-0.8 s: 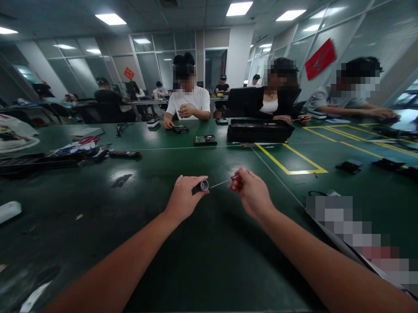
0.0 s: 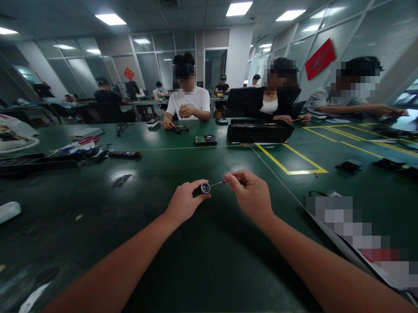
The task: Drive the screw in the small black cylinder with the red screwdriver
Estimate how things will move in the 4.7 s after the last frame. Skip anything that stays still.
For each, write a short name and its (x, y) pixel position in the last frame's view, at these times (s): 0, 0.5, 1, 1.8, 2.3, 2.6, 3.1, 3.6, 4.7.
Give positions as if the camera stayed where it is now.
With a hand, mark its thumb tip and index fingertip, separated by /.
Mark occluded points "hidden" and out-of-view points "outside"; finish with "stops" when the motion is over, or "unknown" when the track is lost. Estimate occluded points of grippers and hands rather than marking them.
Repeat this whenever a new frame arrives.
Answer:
right hand: (225, 174)/(225, 181) (226, 177)/(223, 179) (228, 176)/(223, 177) (235, 168)/(230, 173) (226, 175)/(225, 179) (227, 176)/(225, 181) (230, 175)/(226, 172) (238, 167)/(235, 173) (235, 171)/(233, 175)

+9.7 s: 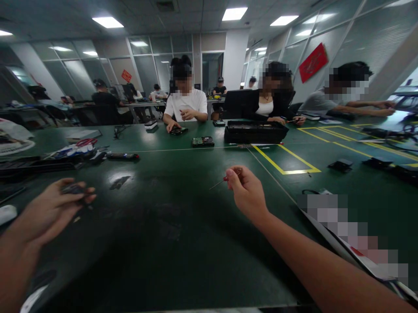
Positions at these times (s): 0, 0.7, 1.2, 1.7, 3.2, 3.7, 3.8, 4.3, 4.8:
small black cylinder with silver rim: hidden (208, 198) (206, 197) (204, 196) (200, 194) stops
red screwdriver: (225, 179) (235, 181) (228, 184) (225, 185) (224, 180) (224, 180) (223, 181) (223, 182) (220, 185)
right hand: (227, 171)/(225, 176) (245, 169)/(237, 175) (233, 176)/(230, 181) (229, 179)/(224, 176) (228, 172)/(226, 175) (232, 172)/(229, 175) (230, 174)/(227, 176) (224, 174)/(227, 179) (226, 181)/(223, 181)

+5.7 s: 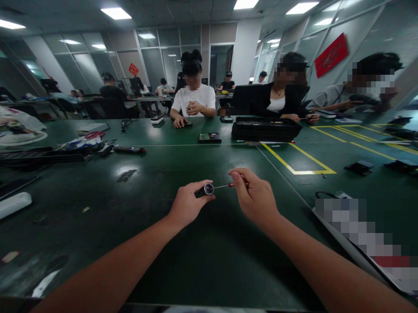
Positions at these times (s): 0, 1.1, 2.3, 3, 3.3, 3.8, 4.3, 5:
red screwdriver: (230, 185) (233, 176) (233, 177) (230, 183) (228, 181) (233, 178) (231, 176) (228, 180)
right hand: (233, 175)/(228, 175) (243, 166)/(237, 171) (237, 168)/(234, 174) (235, 173)/(231, 179) (235, 174)/(229, 174) (240, 165)/(236, 172) (237, 168)/(232, 172) (233, 176)/(230, 178)

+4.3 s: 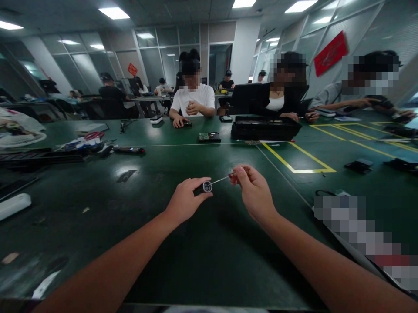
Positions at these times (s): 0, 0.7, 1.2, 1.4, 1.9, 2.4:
right hand: (237, 168)/(231, 172) (232, 175)/(229, 178) (232, 173)/(226, 175) (231, 173)/(229, 168) (237, 166)/(233, 171) (230, 172)/(228, 176)

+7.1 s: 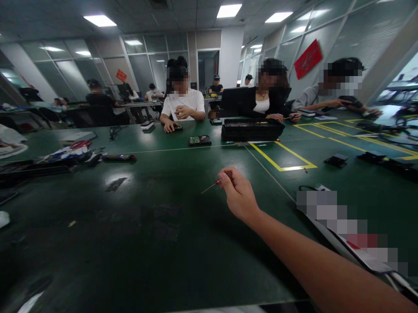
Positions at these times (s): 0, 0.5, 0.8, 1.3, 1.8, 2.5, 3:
small black cylinder with silver rim: hidden hidden hidden (199, 192) (210, 202) (201, 193) (201, 194)
red screwdriver: (217, 183) (217, 182) (217, 181) (235, 161) (230, 185) (224, 182) (223, 185)
right hand: (221, 174)/(218, 178) (221, 174)/(218, 178) (222, 173)/(218, 177) (240, 165)/(237, 161) (235, 173)/(230, 179) (228, 174)/(225, 179) (225, 177)/(223, 184)

